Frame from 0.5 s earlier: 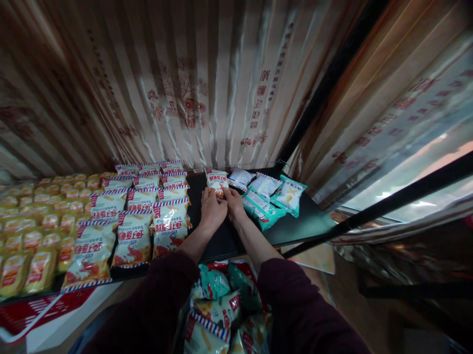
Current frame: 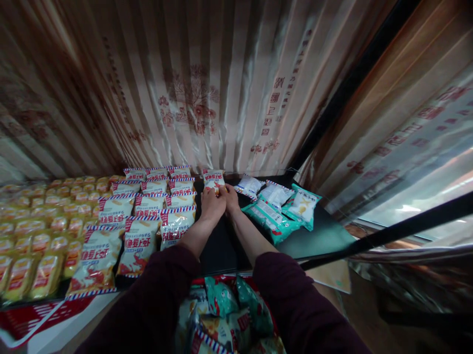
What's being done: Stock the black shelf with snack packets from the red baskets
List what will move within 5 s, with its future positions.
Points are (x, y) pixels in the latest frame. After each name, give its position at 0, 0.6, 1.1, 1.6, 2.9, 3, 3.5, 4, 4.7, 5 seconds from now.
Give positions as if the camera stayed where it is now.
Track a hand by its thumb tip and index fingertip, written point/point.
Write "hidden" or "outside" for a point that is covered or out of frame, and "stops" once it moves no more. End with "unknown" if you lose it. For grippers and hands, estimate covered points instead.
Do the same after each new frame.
white and orange snack packet with striped edges: (214, 183) (205, 179) (203, 179) stops
white and orange snack packet with striped edges: hidden hidden hidden hidden hidden hidden hidden (191, 318) (182, 320) (185, 335)
left hand: (220, 195)/(218, 192) (214, 187)/(214, 186) (213, 189)/(214, 186) unknown
right hand: (220, 187)/(221, 185) (212, 182)/(213, 179) (210, 181)/(211, 179) (211, 182)/(212, 177) (212, 201)/(211, 190) (214, 208)/(211, 199) (225, 275)/(214, 262) (223, 321)/(212, 309) (213, 340)/(203, 329) (212, 338)/(203, 319)

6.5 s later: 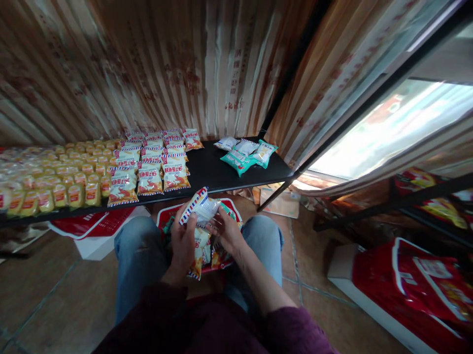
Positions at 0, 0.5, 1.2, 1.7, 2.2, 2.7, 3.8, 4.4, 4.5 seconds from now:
white and orange snack packet with striped edges: (200, 209) (209, 205) (209, 206) (213, 204) (218, 207) (219, 206) (205, 201) (204, 205) (206, 207)
left hand: (193, 212)/(190, 202) (192, 203)/(191, 200) (198, 203)/(201, 204) (208, 216)/(206, 204) (213, 229)/(222, 217) (211, 230)/(215, 216) (193, 206)/(196, 204) (200, 196)/(199, 198) (203, 197)/(202, 197)
right hand: (219, 208)/(210, 211) (223, 202)/(221, 203) (223, 200)/(224, 200) (233, 199)/(222, 196) (229, 200)/(221, 198) (228, 198)/(225, 196) (224, 208)/(224, 207) (229, 203)/(224, 202) (226, 203)/(220, 202)

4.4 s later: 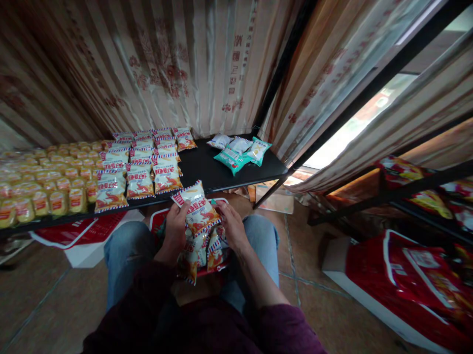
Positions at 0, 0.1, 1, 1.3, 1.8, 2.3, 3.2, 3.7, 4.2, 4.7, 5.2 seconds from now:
white and orange snack packet with striped edges: (197, 207) (199, 210) (203, 209) (204, 206) (204, 200) (205, 195) (204, 183) (204, 176) (203, 161) (197, 149) (195, 146)
left hand: (191, 200)/(191, 200) (194, 201)/(194, 200) (199, 195)/(198, 197) (198, 192)/(199, 195) (198, 186)/(197, 191) (198, 180)/(199, 186) (197, 171)/(198, 178) (198, 175)/(195, 173) (204, 179)/(198, 168) (200, 162)/(192, 155) unknown
right hand: (223, 204)/(217, 203) (219, 205)/(213, 204) (211, 204)/(207, 203) (212, 198)/(207, 200) (211, 193)/(206, 195) (211, 187)/(209, 194) (211, 182)/(208, 182) (210, 174)/(208, 175) (208, 158)/(207, 160) (202, 152)/(203, 149) (200, 150)/(201, 145)

